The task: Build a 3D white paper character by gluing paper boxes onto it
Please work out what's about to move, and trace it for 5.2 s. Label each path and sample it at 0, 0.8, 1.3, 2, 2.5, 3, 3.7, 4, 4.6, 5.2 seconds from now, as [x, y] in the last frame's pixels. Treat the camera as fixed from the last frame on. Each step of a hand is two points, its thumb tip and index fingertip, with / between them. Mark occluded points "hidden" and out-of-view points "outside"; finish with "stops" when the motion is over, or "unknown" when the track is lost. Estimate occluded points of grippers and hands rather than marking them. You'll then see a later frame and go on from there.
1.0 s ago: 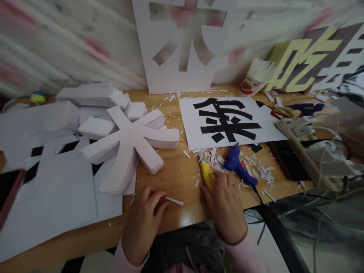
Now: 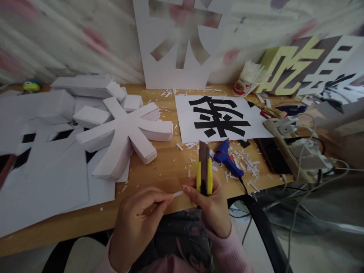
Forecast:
yellow utility knife: [204, 171] [209, 165] [193, 168] [176, 184] [178, 192] [181, 195] [193, 187] [180, 192] [168, 197] [171, 196]
small white paper strip: [178, 194] [175, 174] [173, 174] [168, 171] [169, 171] [169, 174] [154, 174] [159, 173] stops
left hand: [167, 197]/[172, 201] [163, 180]/[165, 181] [163, 173]/[162, 173] [158, 175]/[168, 170] [161, 175]/[169, 173] [161, 176]/[165, 174] [150, 172]/[146, 170] [153, 176]/[157, 174] [151, 179]/[156, 176] [153, 179]/[159, 177]
right hand: [182, 186]/[194, 180] [191, 174]/[191, 174] [183, 175]/[183, 174] [182, 202]/[174, 177] [183, 213]/[171, 179] [185, 214]/[173, 183] [196, 203]/[187, 192] [181, 206]/[177, 200] [172, 222]/[164, 187] [180, 222]/[161, 190]

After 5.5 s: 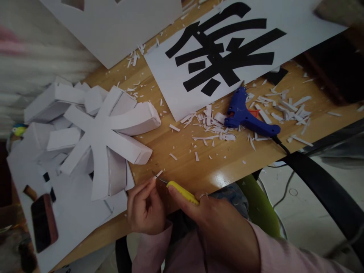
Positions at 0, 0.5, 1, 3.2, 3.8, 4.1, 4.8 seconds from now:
yellow utility knife: [180, 191] [185, 187] [178, 185] [179, 185] [173, 180] [178, 182] [180, 180]
small white paper strip: [158, 174] [151, 175] [169, 196] [155, 167] stops
left hand: [153, 183]/[156, 180] [146, 178]/[146, 176] [162, 197]/[161, 190] [152, 176]/[153, 170] [151, 173]/[153, 167] stops
right hand: [194, 211]/[168, 187] [202, 209]/[176, 181] [171, 208]/[176, 206] [184, 203]/[170, 181] [192, 203]/[168, 178] [196, 205]/[169, 177] [200, 204]/[172, 175]

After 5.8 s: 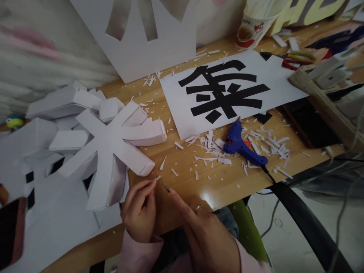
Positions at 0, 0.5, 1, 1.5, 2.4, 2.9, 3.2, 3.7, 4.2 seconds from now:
yellow utility knife: [176, 199] [177, 199] [200, 187] [209, 204] [204, 173] [197, 180] [191, 186] [193, 189] [179, 215]
small white paper strip: [158, 178] [162, 178] [166, 177] [166, 177] [166, 177] [176, 205] [173, 215] [169, 216] [153, 208]
left hand: [152, 185]/[157, 182] [151, 187]/[153, 185] [157, 206]/[133, 194] [154, 244]/[122, 230] [160, 182]/[163, 184] [173, 210]/[177, 214] [169, 221]/[177, 227] [161, 223]/[170, 231] [146, 223]/[155, 239]
right hand: [188, 222]/[171, 191] [188, 221]/[171, 191] [182, 206]/[185, 194] [165, 242]/[178, 229] [188, 187]/[194, 181] [177, 205]/[188, 193] [173, 220]/[186, 202] [175, 220]/[187, 207] [185, 229]/[183, 205]

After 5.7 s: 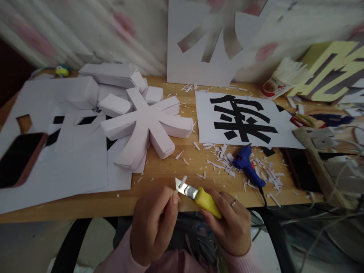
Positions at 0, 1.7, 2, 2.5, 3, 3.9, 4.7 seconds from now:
yellow utility knife: [201, 198] hidden [216, 177] [212, 169] [194, 187] [198, 195] [222, 179]
small white paper strip: [182, 183] [180, 182] [188, 192] [179, 185] [164, 175] [174, 177] [168, 184]
left hand: [171, 197]/[178, 212] [166, 197]/[176, 195] [172, 200]/[184, 191] [176, 191]/[178, 183] [167, 180]/[172, 188] [166, 192]/[169, 202] [165, 195]/[169, 210]

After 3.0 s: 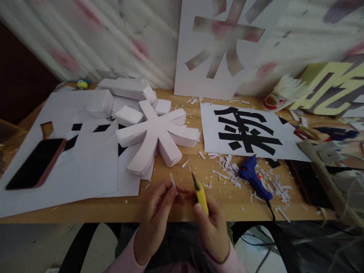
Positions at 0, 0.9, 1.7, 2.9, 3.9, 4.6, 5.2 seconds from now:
yellow utility knife: [200, 196] [204, 204] [228, 189] [218, 184] [225, 189] stops
small white paper strip: [173, 182] [183, 185] [177, 191] [179, 190] [99, 174] [141, 162] [146, 163]
3D white paper character: [155, 127] [155, 127] [155, 127] [155, 127] [156, 125] [184, 146] [186, 155]
left hand: [176, 188]/[181, 195] [175, 199]/[178, 209] [176, 201]/[179, 217] [172, 203]/[178, 206] [90, 185]/[98, 175] [103, 184]/[129, 180] [126, 179]/[130, 187]
right hand: [190, 202]/[186, 196] [198, 211]/[205, 196] [219, 195]/[225, 185] [207, 186]/[210, 180] [167, 147]/[171, 137] [191, 175]/[202, 162] [195, 184]/[206, 171]

